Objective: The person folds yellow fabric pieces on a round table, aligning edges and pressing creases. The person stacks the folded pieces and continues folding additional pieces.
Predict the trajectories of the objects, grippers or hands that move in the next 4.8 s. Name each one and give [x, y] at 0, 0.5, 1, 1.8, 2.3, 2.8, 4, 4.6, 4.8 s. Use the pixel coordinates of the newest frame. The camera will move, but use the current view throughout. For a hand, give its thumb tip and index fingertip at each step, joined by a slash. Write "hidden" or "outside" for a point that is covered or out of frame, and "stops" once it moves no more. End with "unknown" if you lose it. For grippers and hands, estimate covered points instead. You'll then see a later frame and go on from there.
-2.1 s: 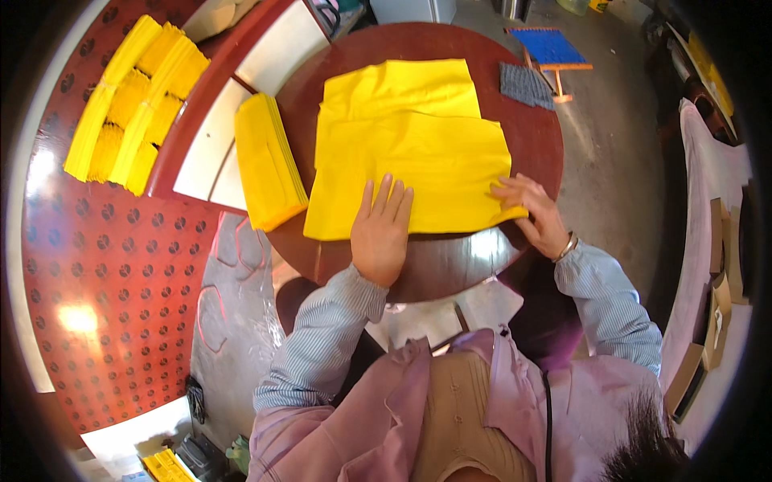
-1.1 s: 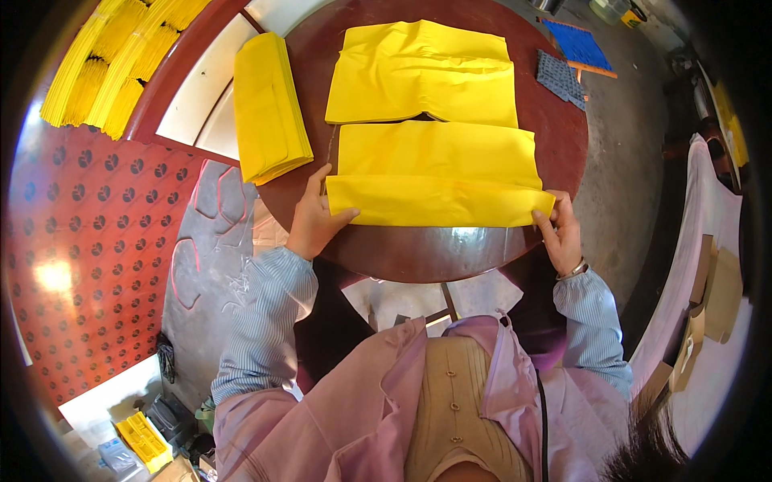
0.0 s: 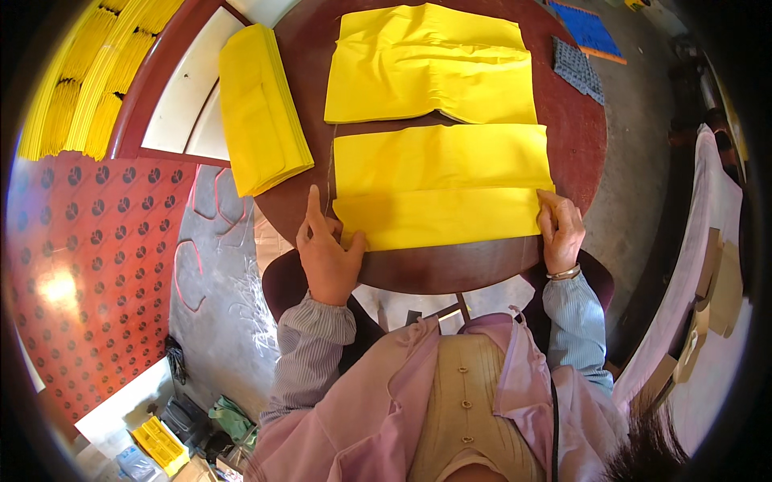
yellow fabric piece: [442, 188] [444, 188] [445, 188] [442, 183] [449, 179] [448, 174] [458, 140] [467, 162] [484, 191]
left hand: [357, 237]/[311, 190] [355, 236]/[313, 191] [353, 241]/[315, 193] [438, 234]/[421, 199] [450, 215]/[431, 173] [489, 195]/[481, 150] [438, 131]/[421, 92] [468, 177]/[454, 145] [483, 241]/[491, 212]
right hand: [546, 205]/[544, 194] [545, 209]/[558, 191] [547, 207]/[559, 191] [547, 203]/[547, 191] [436, 214]/[442, 173] [492, 202]/[505, 166] [503, 139]/[522, 109] [515, 199]/[546, 174] [539, 254]/[562, 226]

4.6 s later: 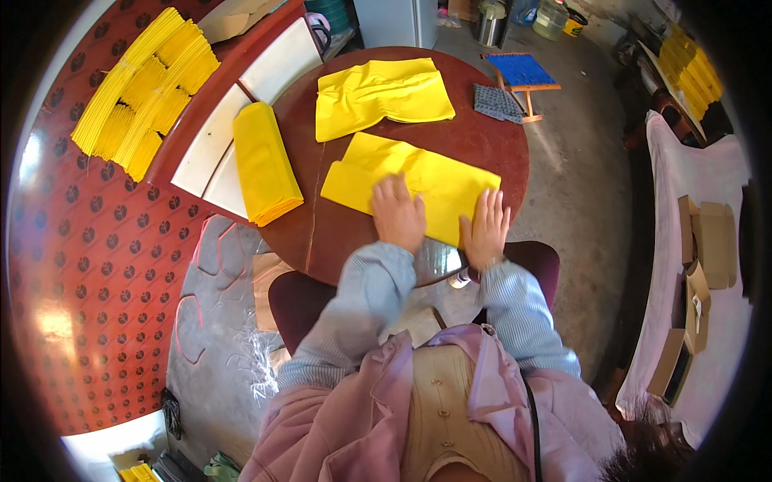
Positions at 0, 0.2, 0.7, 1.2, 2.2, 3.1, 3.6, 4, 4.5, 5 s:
yellow fabric piece: [416, 190] [430, 206] [407, 230] [416, 229] [415, 234] [411, 238] stops
left hand: [418, 201]/[403, 177] [439, 248]/[440, 223] [412, 245]/[392, 209] [407, 244]/[419, 201] [363, 300]/[372, 251] [352, 267]/[344, 224] [396, 243]/[380, 203] [362, 241]/[360, 206] [386, 255]/[405, 226] [386, 264]/[409, 242]
right hand: [462, 214]/[484, 189] [486, 246]/[500, 219] [397, 238]/[392, 202] [435, 213]/[427, 180] [493, 260]/[473, 219] [405, 236]/[396, 195] [449, 219]/[444, 183] [481, 222]/[468, 195] [497, 264]/[475, 223] [491, 250]/[468, 239]

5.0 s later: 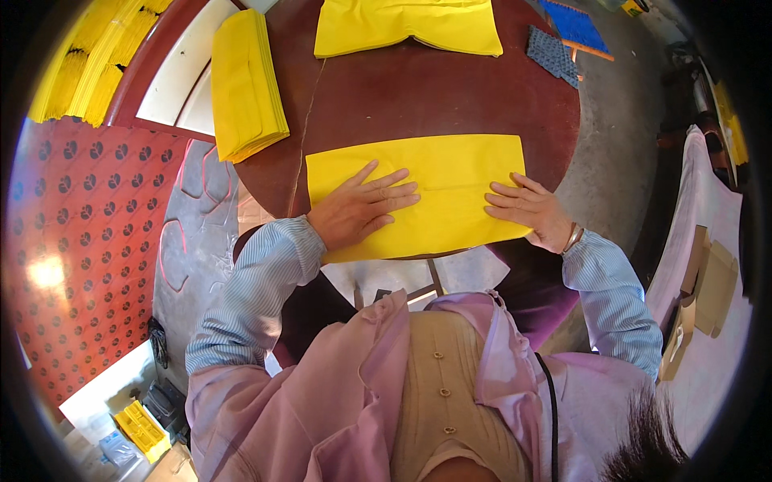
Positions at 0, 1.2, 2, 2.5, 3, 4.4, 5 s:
yellow fabric piece: [422, 196] [417, 175] [414, 176] [417, 172] [418, 166] [430, 151] [424, 151]
left hand: [385, 220]/[417, 198] [339, 202]/[288, 165] [336, 203]/[281, 170] [330, 193]/[346, 162] [390, 183]/[376, 144] [421, 169]/[406, 125] [365, 176]/[380, 150]
right hand: [510, 227]/[489, 209] [517, 175]/[532, 159] [521, 172]/[530, 158] [514, 170]/[523, 155] [512, 161]/[518, 146] [441, 167]/[438, 131] [463, 180]/[447, 153]

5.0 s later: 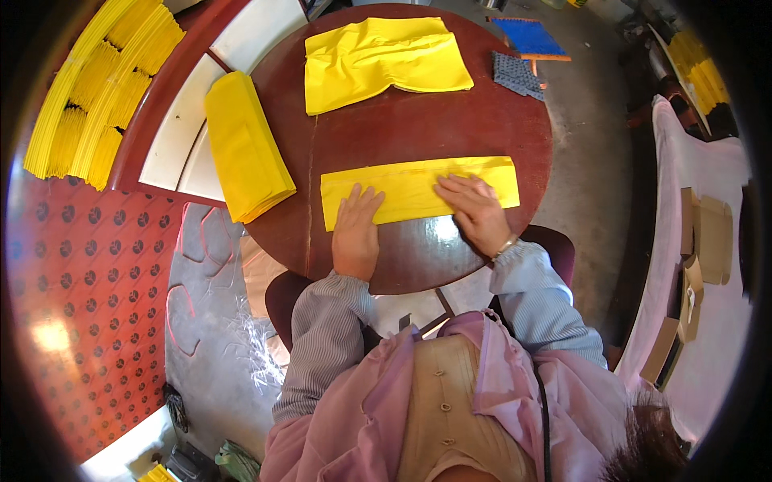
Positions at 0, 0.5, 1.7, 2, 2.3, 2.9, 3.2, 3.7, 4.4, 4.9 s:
yellow fabric piece: [420, 189] [420, 195] [426, 196] [421, 194] [417, 196] [420, 205] stops
left hand: [369, 221]/[380, 195] [383, 226]/[373, 215] [380, 215]/[355, 179] [406, 204]/[386, 167] [363, 209]/[342, 175] [385, 242]/[379, 225] [387, 247]/[389, 236] [376, 250]/[373, 245] [381, 260]/[391, 245] [392, 245]/[388, 234]
right hand: [458, 209]/[440, 187] [423, 216]/[413, 200] [482, 191]/[486, 158] [434, 196]/[437, 158] [473, 188]/[478, 155] [455, 227]/[453, 210] [455, 228]/[455, 218] [478, 225]/[483, 218] [485, 223]/[478, 217] [501, 211]/[506, 208]

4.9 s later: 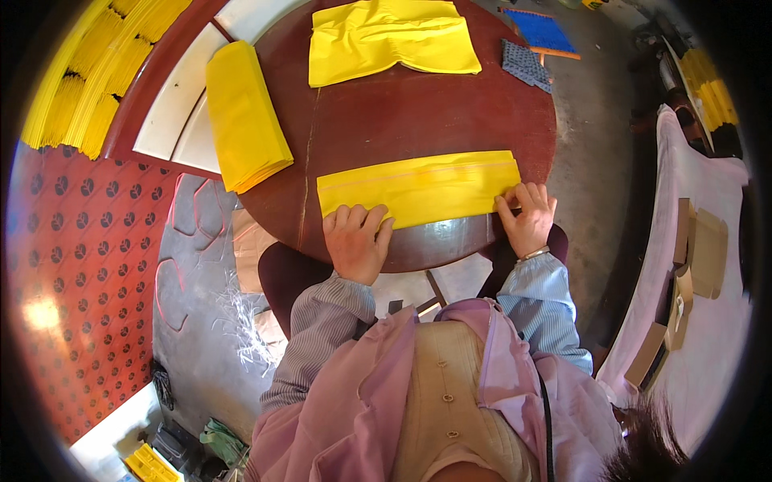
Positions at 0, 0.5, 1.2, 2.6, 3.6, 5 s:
left hand: [388, 223]/[385, 211] [384, 240]/[392, 226] [400, 226]/[414, 212] [369, 240]/[385, 220] [427, 210]/[402, 163] [435, 214]/[401, 167]
right hand: [501, 197]/[506, 195] [475, 222]/[478, 212] [490, 206]/[495, 201] [452, 213]/[450, 205] [495, 208]/[501, 205] [441, 195]/[447, 153]

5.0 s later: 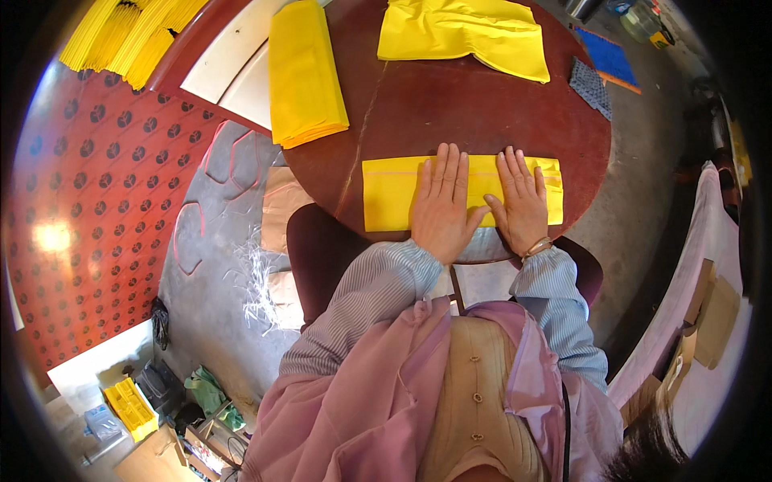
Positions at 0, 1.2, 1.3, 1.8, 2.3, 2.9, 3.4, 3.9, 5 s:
yellow fabric piece: [463, 193] [464, 187] [464, 186] [460, 207] [458, 212] [494, 217] [296, 48] [310, 68] [315, 76]
left hand: [478, 211]/[455, 157] [480, 199]/[460, 147] [449, 192]/[421, 146] [411, 181]/[413, 135] [435, 250]/[439, 245] [467, 177]/[474, 166] [271, 15]/[286, 3] [294, 35]/[296, 29] [333, 35]/[313, 15]
right hand: [486, 194]/[501, 154] [523, 182]/[537, 151] [524, 182]/[537, 151] [525, 251]/[548, 226] [526, 258]/[524, 241] [527, 293]/[528, 288] [346, 147]/[340, 137] [331, 119]/[327, 124] [346, 130]/[334, 153]

